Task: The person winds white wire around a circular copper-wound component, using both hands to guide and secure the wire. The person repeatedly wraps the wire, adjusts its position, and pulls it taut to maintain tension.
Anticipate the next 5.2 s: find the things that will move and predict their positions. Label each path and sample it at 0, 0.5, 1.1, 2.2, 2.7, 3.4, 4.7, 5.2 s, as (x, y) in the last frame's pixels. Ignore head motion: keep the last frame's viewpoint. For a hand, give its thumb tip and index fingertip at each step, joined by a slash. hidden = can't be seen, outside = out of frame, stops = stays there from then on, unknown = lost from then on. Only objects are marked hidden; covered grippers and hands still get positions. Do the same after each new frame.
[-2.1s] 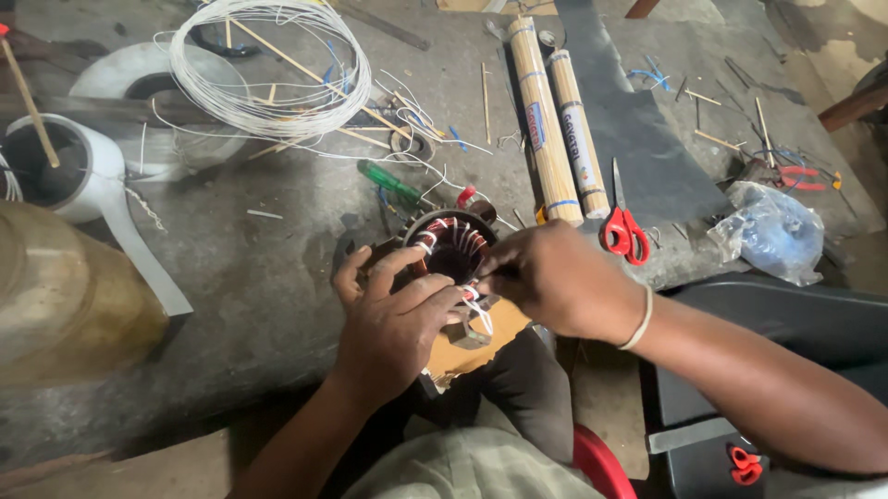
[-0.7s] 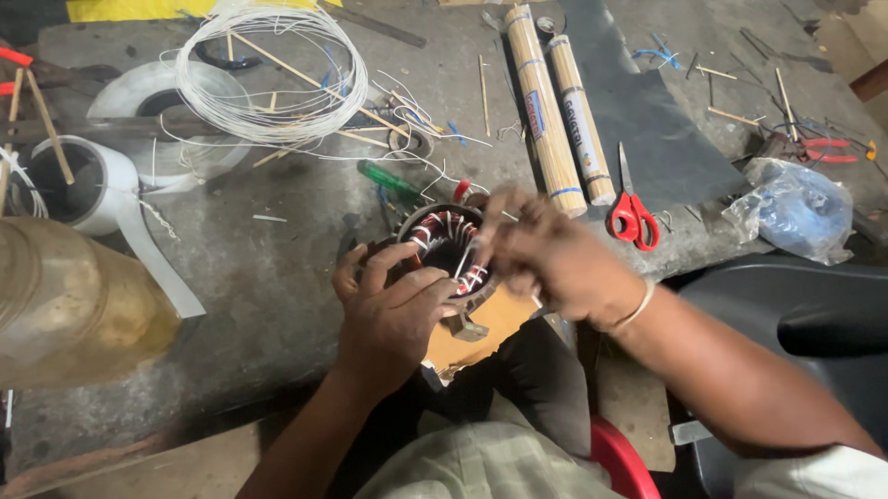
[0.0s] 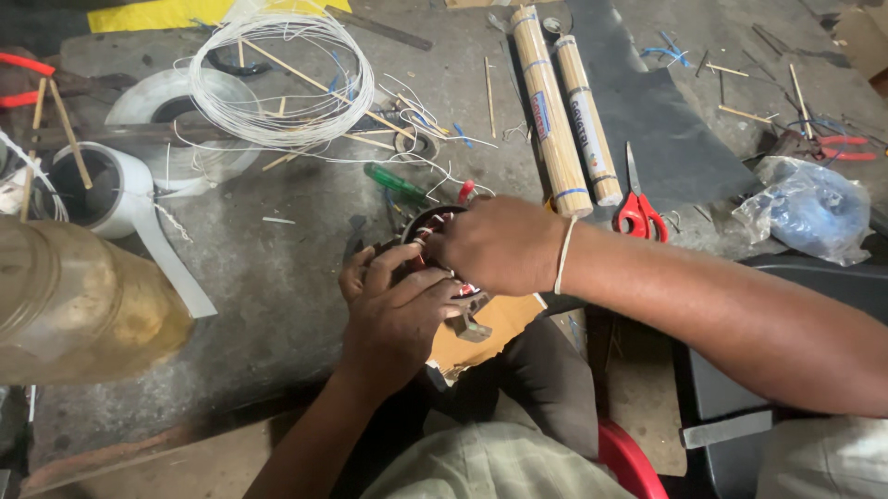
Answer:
white binding wire: (466, 288) (459, 267) (445, 264) (454, 286) (466, 281) (477, 247) (471, 319) (462, 318)
left hand: (452, 302)/(453, 289) (459, 308)/(452, 279) (434, 319)/(439, 292) (437, 314)/(423, 194) (459, 295)/(436, 191) (468, 282)/(463, 273) (438, 322)/(451, 290) (427, 322)/(442, 289)
right hand: (447, 258)/(435, 245) (446, 266)/(473, 242) (438, 256)/(469, 243) (430, 252)/(441, 242) (440, 246)/(450, 237) (452, 242)/(492, 242) unknown

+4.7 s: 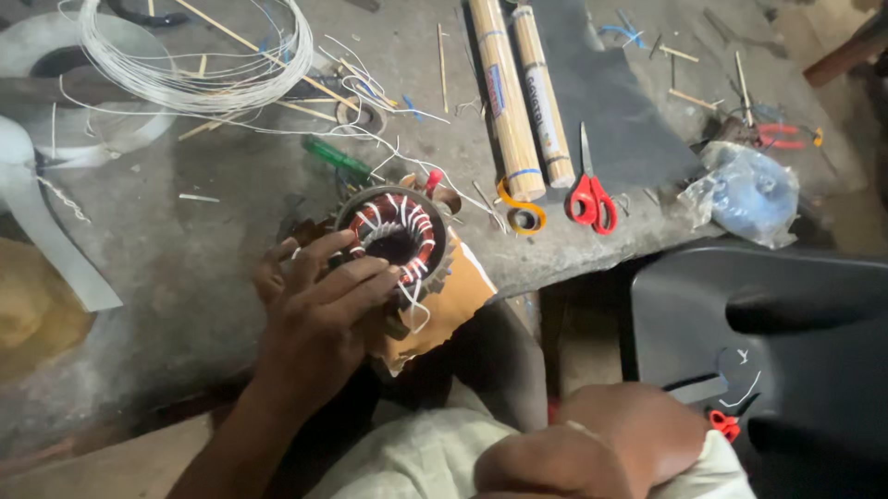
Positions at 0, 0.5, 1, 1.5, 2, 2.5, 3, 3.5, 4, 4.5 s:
copper-wound motor stator: (393, 243) (386, 241) (393, 241) (385, 237) (386, 232) (385, 235) (389, 235) (392, 238) (391, 241) (371, 239)
white binding wire: (415, 308) (406, 306) (413, 289) (417, 304) (418, 320) (422, 291) (424, 290) (420, 284) (424, 281) (431, 289)

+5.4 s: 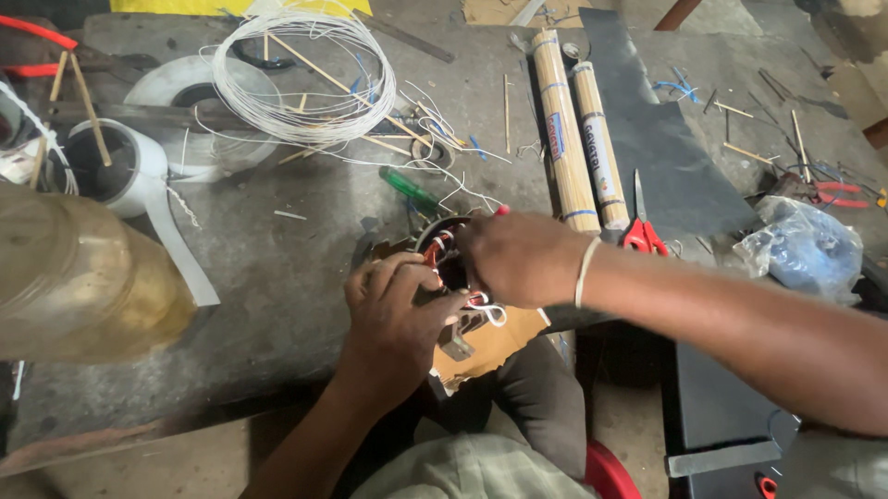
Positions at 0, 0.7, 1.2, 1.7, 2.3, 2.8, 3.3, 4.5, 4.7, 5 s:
copper-wound motor stator: (450, 266) (460, 268) (455, 268) (459, 270) (446, 264) (446, 269) (447, 273) (444, 280) (471, 265) (459, 266)
white binding wire: (488, 312) (472, 271) (471, 293) (467, 283) (459, 300) (460, 297) (460, 294) (468, 295) (470, 295) (478, 266)
left hand: (456, 321)/(464, 297) (447, 321)/(463, 297) (447, 319)/(464, 298) (449, 319)/(461, 293) (494, 363)/(468, 296) (500, 324)/(506, 285) (407, 337)/(419, 304) (461, 316)/(439, 239) (475, 316)/(459, 214) (471, 329)/(456, 279)
right hand: (480, 266)/(471, 250) (493, 242)/(482, 231) (489, 272)/(478, 273) (462, 273)/(466, 244) (436, 266)/(449, 239) (406, 236)/(413, 234) (446, 256)/(448, 241) (459, 251)/(449, 232) (459, 252)/(463, 234) (483, 259)/(504, 262)

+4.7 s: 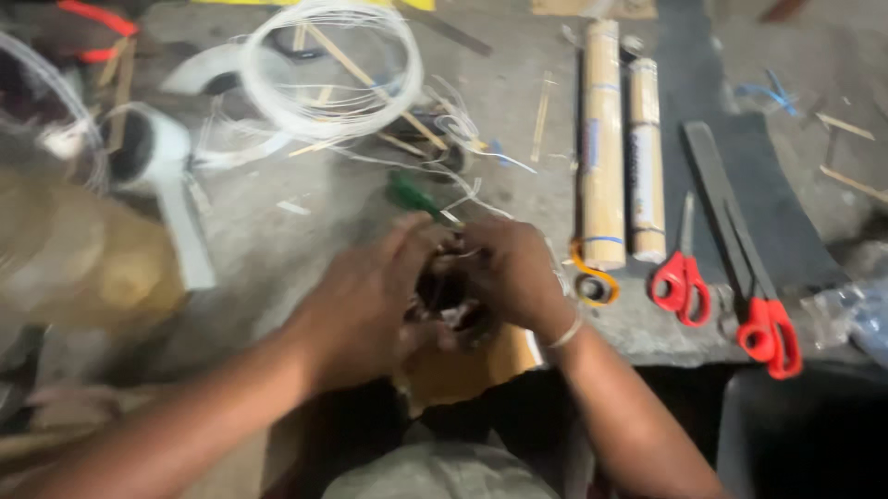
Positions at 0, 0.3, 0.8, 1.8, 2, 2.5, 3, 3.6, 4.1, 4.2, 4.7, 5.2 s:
copper-wound motor stator: (447, 287) (440, 285) (442, 279) (427, 280) (423, 272) (435, 283) (432, 279) (433, 287) (427, 287) (427, 285) (432, 282) (433, 293)
white binding wire: (452, 316) (457, 288) (447, 355) (437, 351) (427, 363) (439, 346) (447, 339) (460, 300) (455, 312) (452, 312) (441, 280) (439, 290)
left hand: (443, 342)/(441, 230) (444, 354)/(434, 299) (437, 350)/(437, 308) (424, 346)/(424, 321) (425, 341)/(418, 318) (431, 347)/(430, 315) (435, 346)/(433, 316) (438, 353)/(431, 315) (439, 353)/(431, 312) (439, 355)/(430, 313) (450, 355)/(441, 314) (415, 323)/(417, 262)
right hand: (448, 268)/(455, 249) (461, 283)/(486, 288) (452, 406)/(463, 402) (443, 311)/(457, 300) (444, 314)/(455, 307) (470, 315)/(467, 291) (455, 302)/(455, 300) (484, 288)/(465, 279) (444, 293)/(457, 276) (445, 293)/(462, 271) (428, 275)/(461, 268) (433, 277)/(467, 263)

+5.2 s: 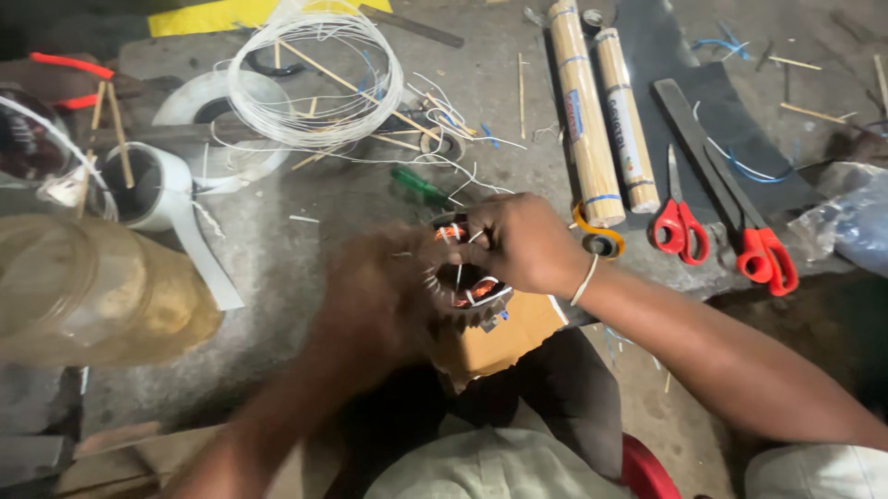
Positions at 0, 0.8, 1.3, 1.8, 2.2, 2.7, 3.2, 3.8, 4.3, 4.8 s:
white binding wire: (462, 270) (454, 280) (472, 259) (486, 306) (493, 315) (501, 303) (490, 297) (509, 254) (483, 279) (470, 271)
left hand: (450, 301)/(443, 244) (459, 321)/(426, 205) (473, 328)/(465, 281) (473, 321)/(466, 287) (474, 324)/(468, 294) (482, 325)/(468, 299) (483, 326)/(470, 297) (478, 324)/(467, 298) (477, 326)/(467, 296) (481, 326)/(461, 286)
right hand: (455, 258)/(484, 240) (444, 255)/(457, 245) (460, 250)/(486, 239) (500, 337)/(506, 328) (507, 343)/(506, 334) (485, 278)/(491, 268) (503, 284)/(494, 262) (524, 220)/(517, 247) (495, 257)/(494, 257) (463, 263)/(484, 237)

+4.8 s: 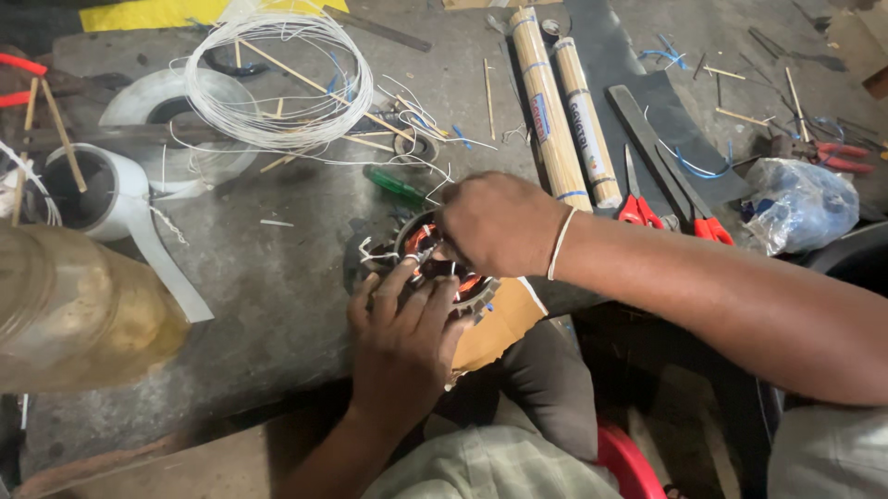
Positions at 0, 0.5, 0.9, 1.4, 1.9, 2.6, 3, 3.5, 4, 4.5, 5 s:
copper-wound motor stator: (443, 263) (438, 264) (437, 264) (420, 267) (425, 279) (431, 257) (439, 254) (443, 256) (440, 255) stops
white binding wire: (454, 269) (451, 273) (443, 279) (447, 285) (453, 291) (459, 258) (473, 277) (469, 300) (479, 316) (475, 299) (471, 297)
left hand: (470, 321)/(448, 283) (454, 319)/(448, 288) (438, 278)/(405, 184) (439, 315)/(379, 201) (442, 322)/(380, 212) (434, 321)/(436, 280) (470, 324)/(444, 283) (456, 328)/(443, 292) (449, 320)/(450, 291) (444, 317)/(448, 292) (457, 321)/(447, 293)
right hand: (447, 261)/(465, 234) (432, 253)/(464, 238) (430, 251)/(448, 237) (424, 250)/(427, 237) (425, 260)/(445, 249) (457, 259)/(489, 241) (491, 285)/(509, 283) (480, 335)/(489, 334) (484, 366)/(479, 348) (468, 271)/(470, 264) (452, 265)/(444, 251)

